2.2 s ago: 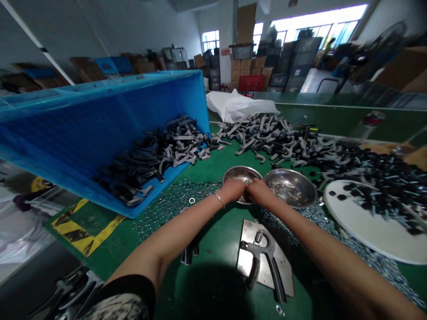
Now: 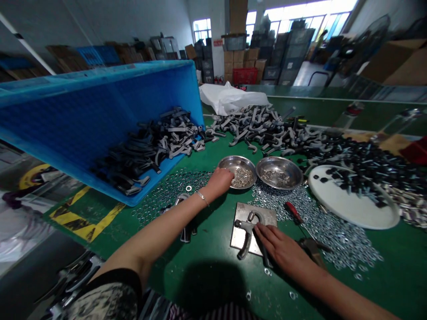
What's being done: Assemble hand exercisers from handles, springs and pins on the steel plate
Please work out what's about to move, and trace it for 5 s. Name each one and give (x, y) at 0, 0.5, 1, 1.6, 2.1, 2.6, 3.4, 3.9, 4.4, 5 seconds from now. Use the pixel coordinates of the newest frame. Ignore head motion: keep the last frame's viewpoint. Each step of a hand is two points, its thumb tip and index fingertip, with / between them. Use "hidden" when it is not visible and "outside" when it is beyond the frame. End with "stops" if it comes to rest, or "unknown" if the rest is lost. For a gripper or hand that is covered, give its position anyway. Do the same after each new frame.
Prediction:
grey and black hand exerciser: (252, 230) (255, 229) (255, 229) (254, 228) (253, 229) (254, 229) (255, 227) (249, 228) (181, 211) (183, 213)
wooden-handled claw hammer: (319, 261) (316, 263) (312, 265) (289, 244) (305, 252) (306, 253) (283, 223) (295, 246) (306, 270) (311, 285)

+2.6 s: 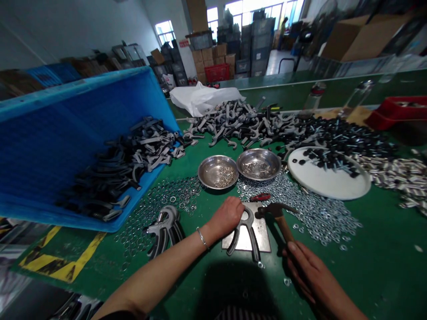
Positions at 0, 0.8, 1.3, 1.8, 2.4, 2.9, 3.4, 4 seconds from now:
grey and black hand exerciser: (246, 225) (246, 223) (239, 226) (166, 226) stops
wooden-handled claw hammer: (289, 240) (264, 215) (279, 235) (294, 255) (300, 269) stops
steel coil spring: hidden hidden hidden hidden hidden hidden (417, 212) (279, 199)
left hand: (244, 209)/(242, 211) (234, 222)/(230, 221) (224, 228)/(220, 224) (160, 221)/(163, 207) (239, 199)/(235, 197) (239, 214)/(240, 213) (244, 239)/(244, 239) (257, 240)/(257, 241)
right hand: (287, 242)/(284, 254) (269, 217)/(274, 226) unknown

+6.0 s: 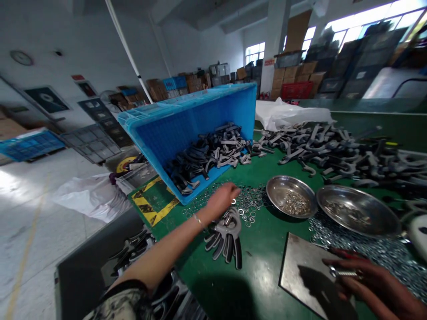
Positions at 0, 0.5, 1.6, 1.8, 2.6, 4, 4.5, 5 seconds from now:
steel coil spring: (336, 294) (339, 279) outside (318, 319) (276, 242) hidden hidden (320, 263)
grey and black handle with spring socket: hidden hidden outside outside (285, 258) hidden (341, 277) (334, 298)
black knob screw: hidden hidden hidden hidden hidden outside (370, 290) (345, 307)

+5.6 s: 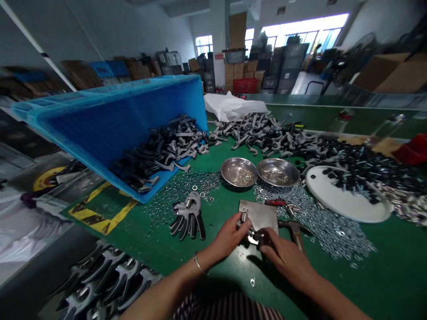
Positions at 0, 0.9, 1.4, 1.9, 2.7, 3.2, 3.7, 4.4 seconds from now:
wooden-handled claw hammer: (298, 245) (298, 245) (298, 245) (298, 245) (298, 245) (302, 255) (300, 250) (300, 248)
steel coil spring: (244, 216) (263, 225) (248, 220) (254, 236) (265, 207) (268, 217) stops
grey and black handle with spring socket: (251, 236) (254, 236) (255, 237) (257, 246) (243, 204) (254, 218) stops
black knob screw: (258, 237) (260, 239) (261, 240) (260, 249) hidden hidden (259, 229) (259, 229)
left hand: (251, 221)/(251, 224) (262, 240)/(264, 237) (250, 226)/(253, 228) (256, 234)/(256, 235) (260, 212)/(260, 212) (275, 217)/(272, 207) (275, 176)/(274, 175) (275, 171)/(278, 171)

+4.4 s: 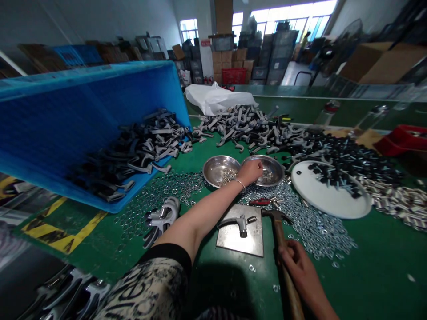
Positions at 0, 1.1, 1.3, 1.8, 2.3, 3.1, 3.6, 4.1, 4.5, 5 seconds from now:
wooden-handled claw hammer: (284, 253) (283, 257) (283, 258) (291, 245) (284, 239) (302, 251) stops
steel coil spring: (252, 220) (251, 220) (251, 219) (249, 224) (255, 228) (260, 226) (263, 225) (256, 249) (246, 241) (252, 245)
grey and black handle with spring socket: (238, 221) (239, 222) (239, 222) (239, 224) (244, 228) (246, 229) (247, 230) (252, 276) (245, 276) (248, 281)
grey and black hooked handle: hidden hidden hidden hidden hidden (221, 143) (204, 132) (226, 279) (223, 252) (228, 253)
left hand: (260, 170)/(263, 170) (243, 212)/(240, 214) (244, 213)/(241, 216) (249, 240)/(242, 200) (252, 246)/(244, 207) (223, 144)/(219, 142) (206, 123)/(203, 119) (228, 281)/(236, 282) (228, 248)/(233, 254) (236, 251)/(238, 256)
right hand: (279, 247)/(282, 247) (280, 247)/(281, 248) (279, 248)/(280, 248) (291, 254)/(283, 246) (282, 241)/(281, 226) unknown

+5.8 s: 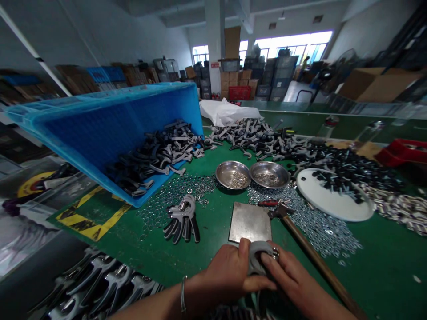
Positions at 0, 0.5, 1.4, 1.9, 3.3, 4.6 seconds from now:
wooden-handled claw hammer: (312, 253) (312, 253) (312, 253) (312, 253) (294, 241) (329, 240)
steel coil spring: (274, 254) (261, 228) (262, 225) (262, 225) (261, 226) (256, 219)
grey and black handle with spring socket: (261, 268) (249, 238) (251, 235) (251, 235) (254, 237) (246, 226)
grey and black hooked handle: (252, 252) (249, 225) (247, 221) (247, 221) (250, 223) (258, 236)
left hand: (274, 290)/(254, 256) (259, 229)/(249, 220) (266, 178)/(265, 178) unknown
right hand: (264, 258)/(257, 260) (274, 193)/(271, 195) (277, 181)/(275, 182) (272, 218)/(273, 224) (288, 240)/(289, 244) (270, 202)/(270, 200)

